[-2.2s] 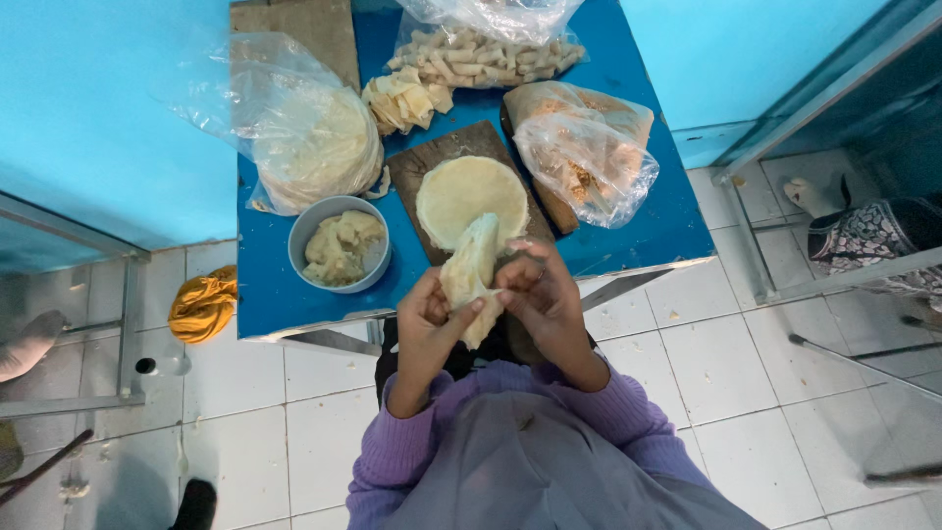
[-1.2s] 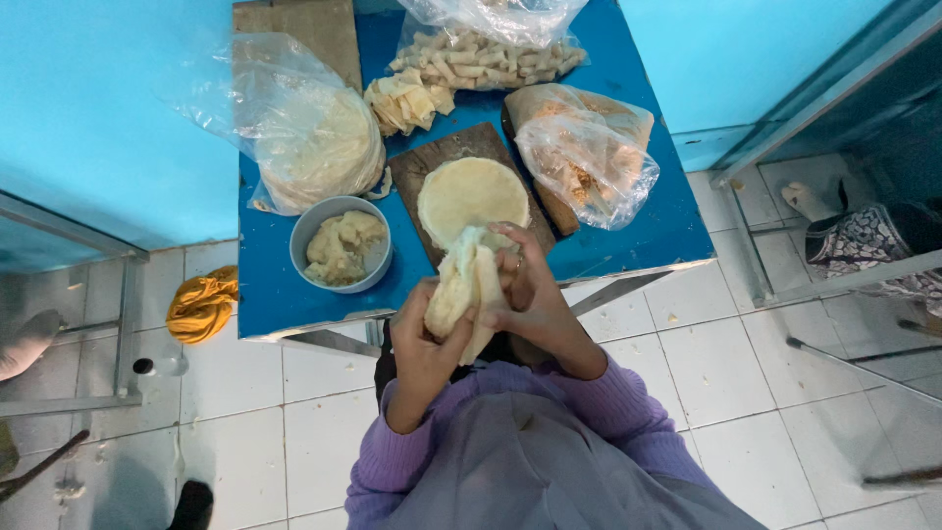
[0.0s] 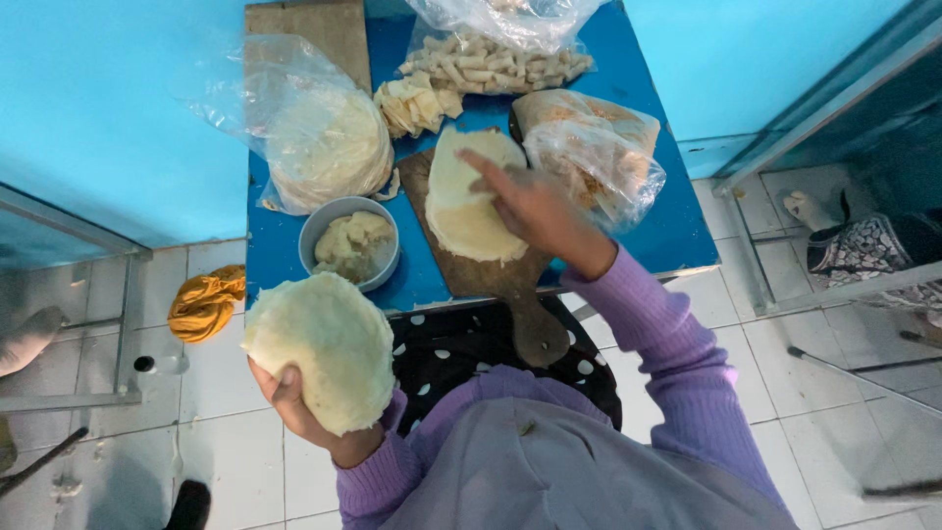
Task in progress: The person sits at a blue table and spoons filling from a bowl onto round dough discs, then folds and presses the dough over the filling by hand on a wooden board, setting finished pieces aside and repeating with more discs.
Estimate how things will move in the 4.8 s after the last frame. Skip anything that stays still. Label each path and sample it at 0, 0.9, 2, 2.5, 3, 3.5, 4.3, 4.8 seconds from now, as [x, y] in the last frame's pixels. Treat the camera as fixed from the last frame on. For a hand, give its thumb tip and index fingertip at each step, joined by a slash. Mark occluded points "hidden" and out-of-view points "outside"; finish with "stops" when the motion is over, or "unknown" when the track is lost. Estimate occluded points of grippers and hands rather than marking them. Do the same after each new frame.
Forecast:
stack of thin dough wrappers: [321, 350] [470, 300] [465, 308] [476, 307] [462, 312] [457, 317] [454, 334] [387, 318]
left hand: [285, 372]/[265, 315] [464, 306]/[460, 294] [479, 313]/[464, 304] [482, 327]/[474, 317] [494, 339]/[464, 311] [448, 314]/[447, 291] [442, 332]/[438, 312] [326, 348]/[326, 308]
right hand: [497, 203]/[465, 152] [478, 346]/[498, 284] [508, 312]/[522, 264] [491, 329]/[506, 264] [486, 318]/[490, 271] [490, 306]/[496, 254] [491, 315]/[498, 246] [538, 301]/[555, 236]

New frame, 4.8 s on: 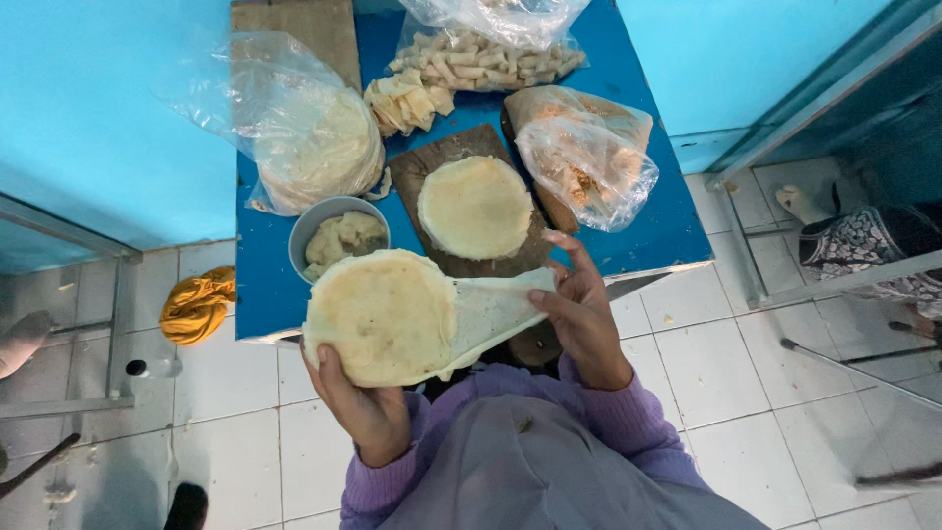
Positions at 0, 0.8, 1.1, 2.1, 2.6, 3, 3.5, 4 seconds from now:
stack of thin dough wrappers: [381, 318] [256, 360] [269, 355] [406, 331] [403, 326] stops
thin round dough wrapper: [497, 311] [529, 209] [472, 199] [468, 215] stops
left hand: [320, 349]/[319, 309] [223, 426]/[188, 383] [231, 412]/[201, 365] [374, 346]/[363, 318] [374, 339]/[369, 316] [377, 336]/[373, 314] [381, 333]/[379, 310] [382, 334]/[381, 315]
right hand: [533, 298]/[549, 233] [546, 174]/[565, 122] [490, 231]/[464, 197] [455, 181]/[430, 156] [447, 181]/[422, 154] [443, 196]/[409, 166] [449, 201]/[410, 174] [458, 192]/[426, 174]

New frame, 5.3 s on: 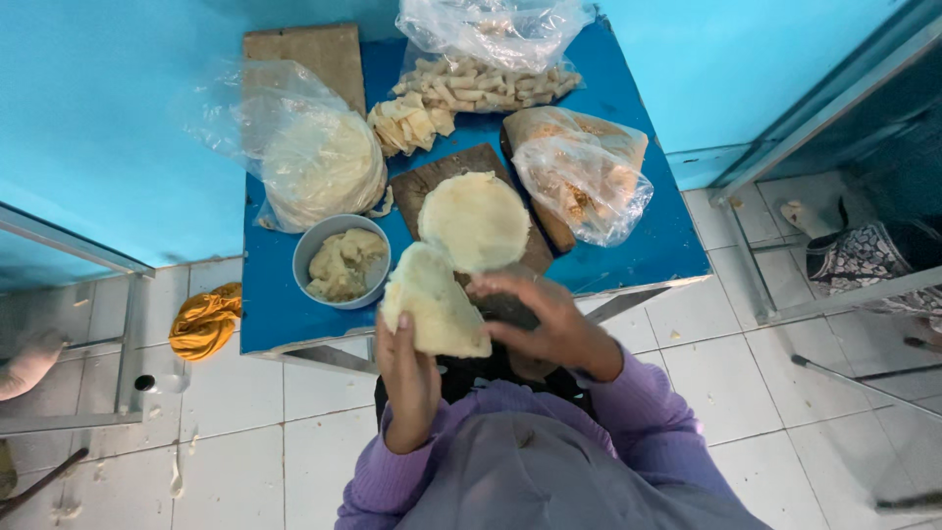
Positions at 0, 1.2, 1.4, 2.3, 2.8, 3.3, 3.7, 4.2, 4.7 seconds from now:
stack of thin dough wrappers: [431, 305] [468, 298] [463, 309] [421, 304] [299, 349] [312, 345] [337, 342] [344, 341] [357, 339]
thin round dough wrapper: hidden hidden [490, 299] [495, 298] [542, 292] [472, 216] [475, 219] [469, 229] [470, 228]
left hand: [400, 316]/[403, 286] [470, 328]/[457, 324] [457, 323]/[446, 319] [386, 337]/[377, 319] [257, 391]/[256, 359] [268, 386]/[267, 362] [292, 377]/[291, 351] [302, 375]/[299, 352] [320, 370]/[319, 350]
right hand: [483, 331]/[481, 278] [481, 329]/[506, 295] [505, 314]/[524, 275] [516, 291]/[534, 244] [543, 258]/[553, 217] [491, 248]/[464, 224] [501, 259]/[472, 235] [470, 194]/[445, 172] [465, 183]/[448, 148]

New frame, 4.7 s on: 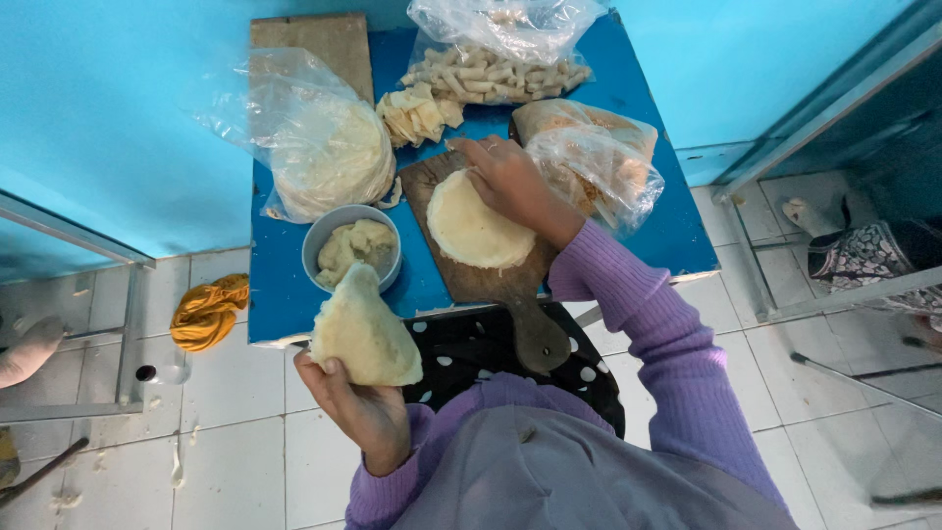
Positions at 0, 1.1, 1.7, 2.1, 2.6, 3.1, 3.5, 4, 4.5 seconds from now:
stack of thin dough wrappers: [362, 331] [481, 285] [473, 301] [474, 294] [455, 307] [429, 318] [256, 344] [279, 315] [280, 314]
thin round dough wrapper: hidden hidden hidden hidden [507, 296] [537, 306] [638, 306] [599, 307] [528, 292]
left hand: [326, 361]/[324, 341] [484, 314]/[473, 300] [455, 314]/[451, 311] [477, 318]/[459, 306] [438, 303]/[430, 304] [386, 318]/[379, 306] [208, 362]/[197, 356] [252, 317]/[206, 310] [492, 347]/[451, 285]
right hand: [471, 176]/[454, 141] [508, 315]/[530, 270] [511, 296]/[532, 254] [493, 327]/[520, 255] [524, 288]/[554, 242] [582, 274]/[610, 229] [661, 270]/[703, 234] [629, 276]/[661, 240] [549, 258]/[568, 211]

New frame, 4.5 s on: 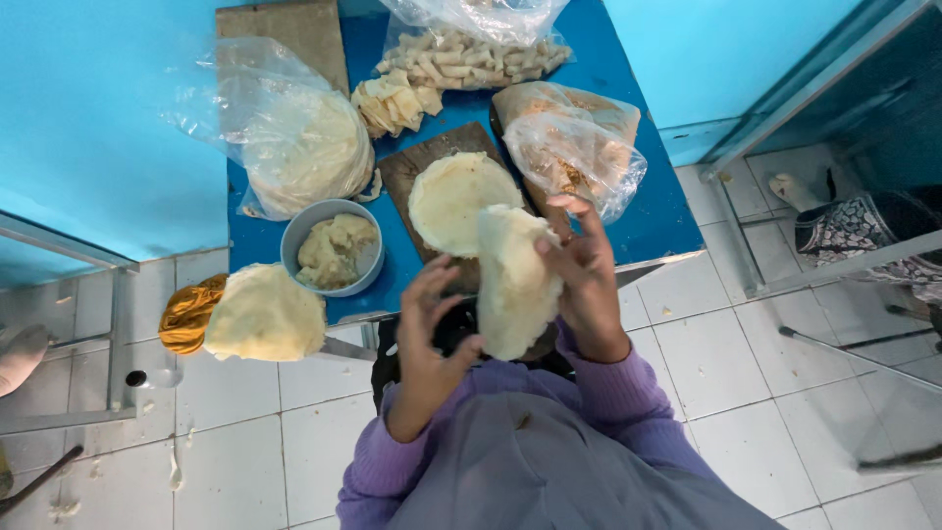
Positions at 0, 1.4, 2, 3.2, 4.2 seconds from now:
thin round dough wrapper: [517, 280] [490, 281] [483, 294] [496, 300] [575, 262]
thin round dough wrapper: hidden hidden hidden [452, 308] [313, 365]
left hand: [483, 336]/[438, 277] [456, 284]/[454, 279] [472, 291]/[468, 279] [439, 292]/[441, 289] [263, 376]/[265, 380]
right hand: [536, 244]/[553, 196] [519, 269]/[551, 225] [492, 291]/[511, 227] [505, 282]/[524, 227] [596, 240]/[624, 204]

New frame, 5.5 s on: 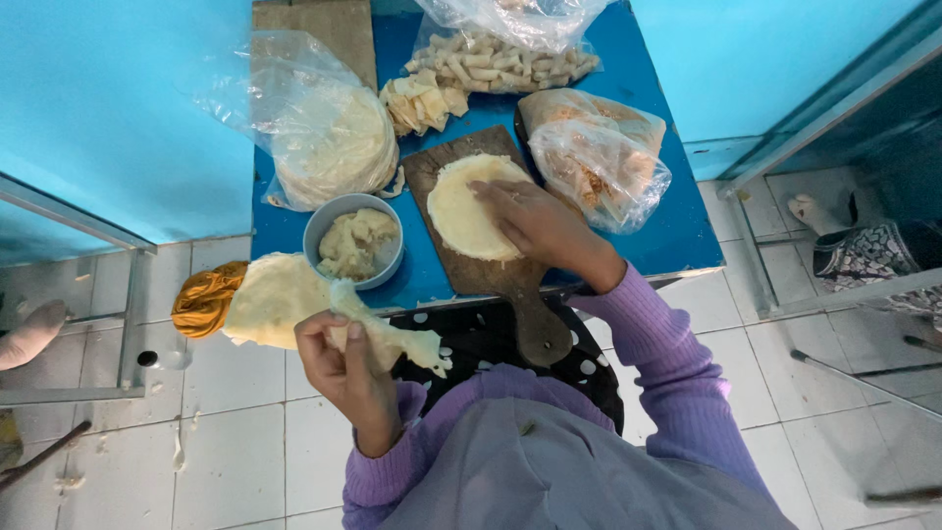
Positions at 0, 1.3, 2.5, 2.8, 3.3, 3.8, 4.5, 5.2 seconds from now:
thin round dough wrapper: [380, 333] [460, 320] [496, 278] [498, 279] [494, 279] [495, 278] [497, 275] [501, 289]
left hand: [356, 325]/[340, 320] [423, 322]/[430, 315] [482, 325]/[397, 229] [484, 321]/[408, 230] [501, 334]/[447, 257] [481, 317]/[443, 256] [489, 320]/[458, 265] [492, 318]/[445, 256]
right hand: [496, 223]/[471, 185] [500, 295]/[498, 248] [551, 277]/[567, 232] [537, 285]/[568, 248] [508, 314]/[525, 283] [498, 320]/[521, 285] [501, 319]/[523, 281] [521, 306]/[530, 282]

